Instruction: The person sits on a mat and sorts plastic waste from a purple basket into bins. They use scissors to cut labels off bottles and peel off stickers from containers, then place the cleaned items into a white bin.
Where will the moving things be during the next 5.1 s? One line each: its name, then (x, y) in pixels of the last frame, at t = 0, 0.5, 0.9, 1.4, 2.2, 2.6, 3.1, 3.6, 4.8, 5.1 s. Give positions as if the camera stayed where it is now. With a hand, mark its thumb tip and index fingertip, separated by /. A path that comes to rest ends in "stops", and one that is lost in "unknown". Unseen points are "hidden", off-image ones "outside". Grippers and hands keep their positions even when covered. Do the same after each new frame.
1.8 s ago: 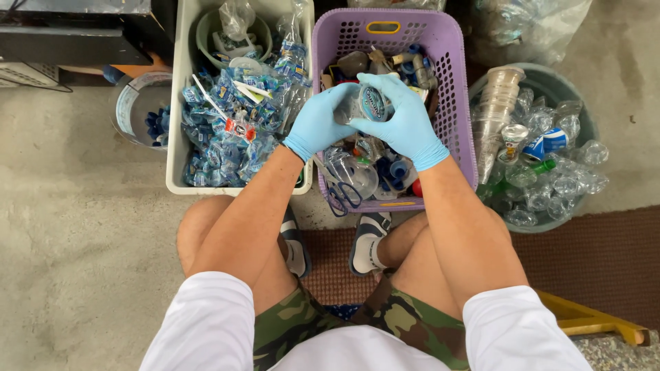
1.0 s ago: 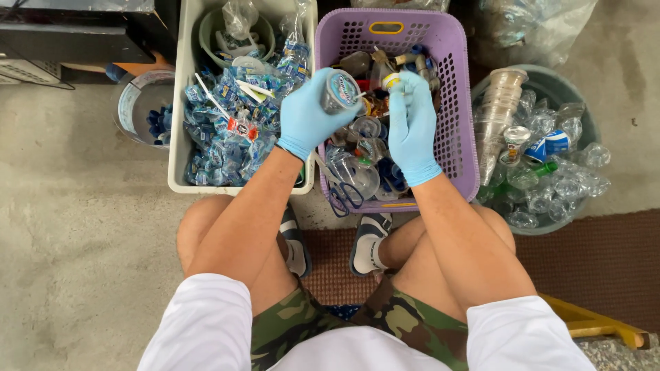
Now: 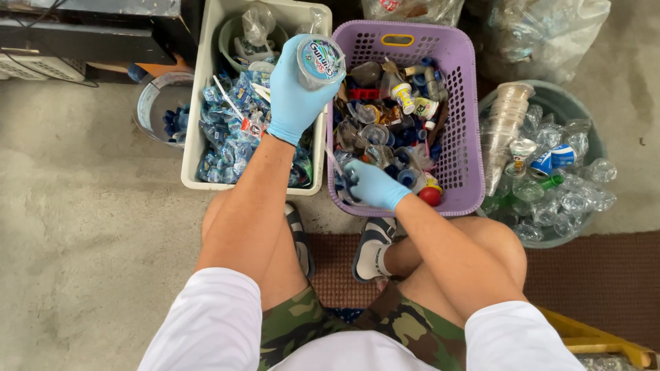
clear plastic drink cup: (319, 64) (314, 64) (319, 68) (320, 73) (322, 73) (320, 72) (300, 58) (307, 62) (379, 111) (372, 119)
blue-handled scissors: (344, 177) (385, 118) (384, 121) (379, 123) (377, 124) (374, 126) (377, 139) (340, 183) (344, 190) (344, 190)
blue printed film lid: (322, 59) (318, 62) (324, 67) (326, 72) (325, 72) (323, 71) (302, 55) (311, 58) (367, 107) (359, 117)
left hand: (342, 72)/(320, 42) (338, 75)/(311, 37) (340, 68)/(330, 59) (336, 75)/(323, 51) (342, 75)/(325, 52) (340, 76)/(319, 50) (325, 64)/(303, 33) (330, 72)/(310, 34) (373, 119)/(371, 95) (373, 125)/(373, 107)
right hand: (358, 188)/(345, 175) (402, 124)/(368, 127) (401, 126)/(363, 130) (387, 123)/(360, 131) (379, 126)/(365, 134) (372, 131)/(367, 139) (372, 148)/(368, 133) (354, 192)/(353, 191) (365, 127)/(375, 88) (356, 126)/(362, 98)

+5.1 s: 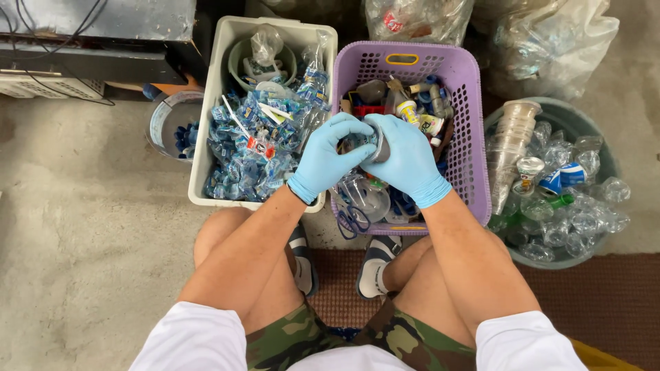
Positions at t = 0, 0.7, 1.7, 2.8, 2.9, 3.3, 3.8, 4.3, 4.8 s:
clear plastic drink cup: (373, 142) (358, 149) (372, 148) (373, 158) (373, 158) (374, 156) (366, 150) (371, 153) (378, 173)
blue printed film lid: (360, 140) (348, 144) (358, 147) (362, 157) (363, 157) hidden hidden hidden hidden
left hand: (374, 148)/(374, 130) (366, 144)/(360, 135) (371, 138)/(372, 135) (381, 157)/(384, 151) (382, 156)/(383, 149) (379, 154)/(380, 149) (370, 135)/(370, 130) (369, 140)/(372, 138) (384, 169)/(390, 161)
right hand: (357, 148)/(364, 121) (357, 156)/(356, 129) (365, 137)/(369, 127) (358, 172)/(376, 163) (356, 171)/(370, 160) (359, 164)/(374, 155) (366, 136)/(371, 137) (353, 174)/(360, 133) (373, 203)/(366, 180)

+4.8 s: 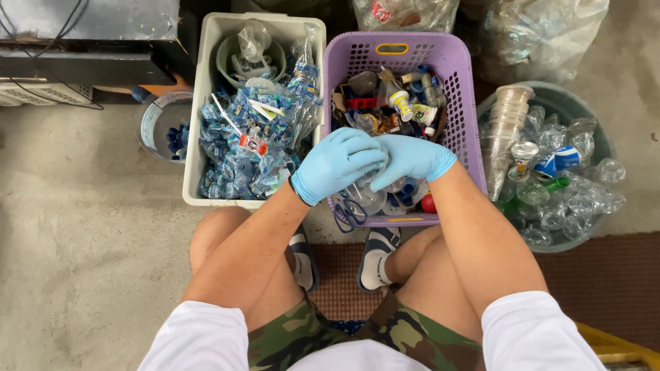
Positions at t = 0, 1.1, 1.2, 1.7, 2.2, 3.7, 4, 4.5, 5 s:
clear plastic drink cup: (373, 165) (368, 147) (366, 147) (375, 163) (375, 150) (372, 158) stops
left hand: (378, 160)/(384, 152) (369, 146)/(373, 143) (367, 146)/(371, 142) (375, 157)/(380, 154) (371, 151)/(378, 150) (376, 156)/(382, 155) (369, 148)/(376, 144) (373, 156)/(377, 141) (372, 148)/(379, 142)
right hand: (369, 195)/(361, 172) (351, 160)/(366, 144) (349, 163)/(360, 142) (367, 193)/(356, 176) (361, 178)/(363, 150) (361, 180)/(356, 159) (352, 173)/(357, 151) (355, 169)/(362, 147) (350, 167)/(360, 151)

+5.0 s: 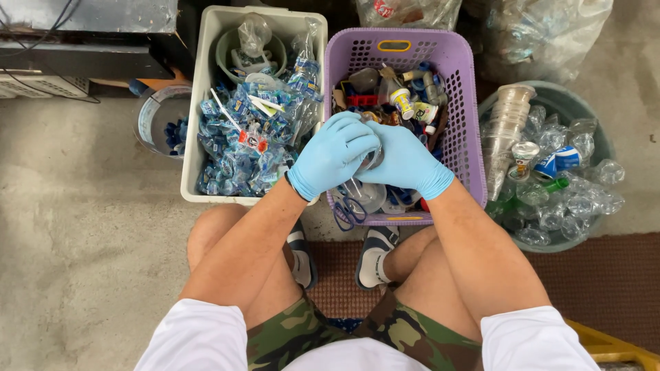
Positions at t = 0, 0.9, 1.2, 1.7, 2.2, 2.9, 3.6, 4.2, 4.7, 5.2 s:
clear plastic drink cup: (369, 154) (367, 152) (373, 160) (364, 153) (361, 151) (366, 144) (349, 149) (344, 146) (357, 135) (353, 135)
blue printed film lid: (359, 152) (358, 150) (355, 147) (350, 143) (344, 133) (277, 99) hidden hidden hidden hidden
left hand: (373, 147)/(379, 141) (369, 145)/(373, 140) (377, 151)/(379, 146) (369, 143)/(372, 140) (357, 129)/(359, 125) (292, 105)/(279, 104) (274, 137)/(268, 108) (331, 141)/(327, 124) (302, 111)/(302, 104) (214, 107)/(220, 111)
right hand: (350, 165)/(361, 150) (348, 165)/(361, 144) (359, 181)/(356, 156) (350, 172)/(357, 143) (350, 171)/(356, 142) (352, 165)/(355, 124) (338, 170)/(337, 127) (334, 167)/(331, 122) (345, 154)/(347, 110) (339, 155)/(343, 112)

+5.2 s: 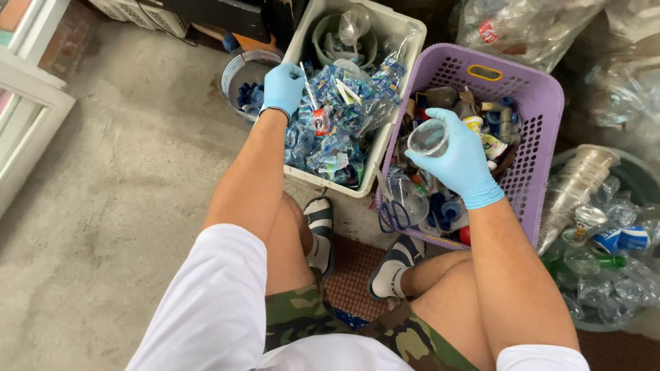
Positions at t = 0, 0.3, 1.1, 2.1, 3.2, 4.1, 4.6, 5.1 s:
clear plastic drink cup: (429, 139) (428, 140) (459, 143) (494, 163) (472, 150) (437, 157) (440, 150) (463, 184)
left hand: (298, 77)/(303, 82) (317, 80)/(303, 68) (480, 145)/(476, 122) (396, 181)/(392, 185) (452, 158)/(462, 147) (463, 150)/(461, 111) (455, 160)/(447, 137) (401, 188)/(405, 182)
right hand: (409, 154)/(427, 114) (408, 155)/(426, 113) (444, 154)/(466, 130) (471, 174)/(498, 164) (453, 169)/(471, 152) (414, 167)/(427, 153) (440, 168)/(450, 154) (448, 191)/(464, 169)

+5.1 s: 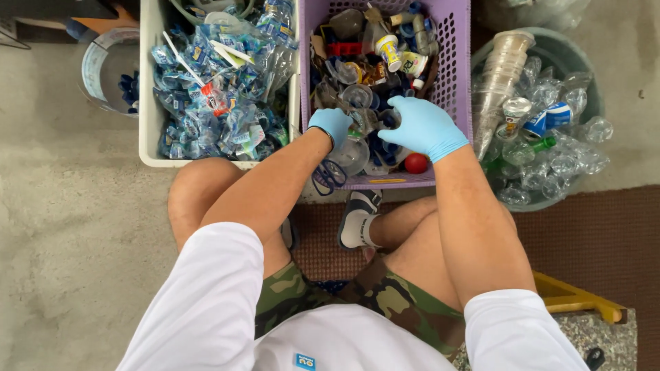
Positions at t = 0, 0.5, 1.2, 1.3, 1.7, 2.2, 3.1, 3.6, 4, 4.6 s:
clear plastic drink cup: (391, 118) (404, 116) (406, 113) (408, 113) (416, 108) (401, 84) (383, 83) (373, 83) stops
clear plastic cup with green bottom: (357, 124) (357, 124) (362, 120) (362, 117) (365, 111) (376, 87) (368, 93) (359, 94) (358, 85) (357, 87)
left hand: (340, 137)/(343, 129) (343, 130)/(338, 135) (349, 136)/(341, 132) (350, 132)/(341, 130) (356, 115)/(345, 117) (363, 87)/(369, 86) (368, 122)/(378, 96) (376, 127)/(366, 74) (364, 106)/(362, 56) (354, 105)/(358, 45)
right hand: (377, 131)/(389, 100) (394, 127)/(403, 95) (393, 122)/(404, 91) (394, 122)/(405, 91) (401, 115)/(415, 86) (385, 93)/(398, 84) (393, 88)/(389, 89) (369, 88)/(366, 95) (367, 90)/(361, 82) (359, 102)/(346, 84)

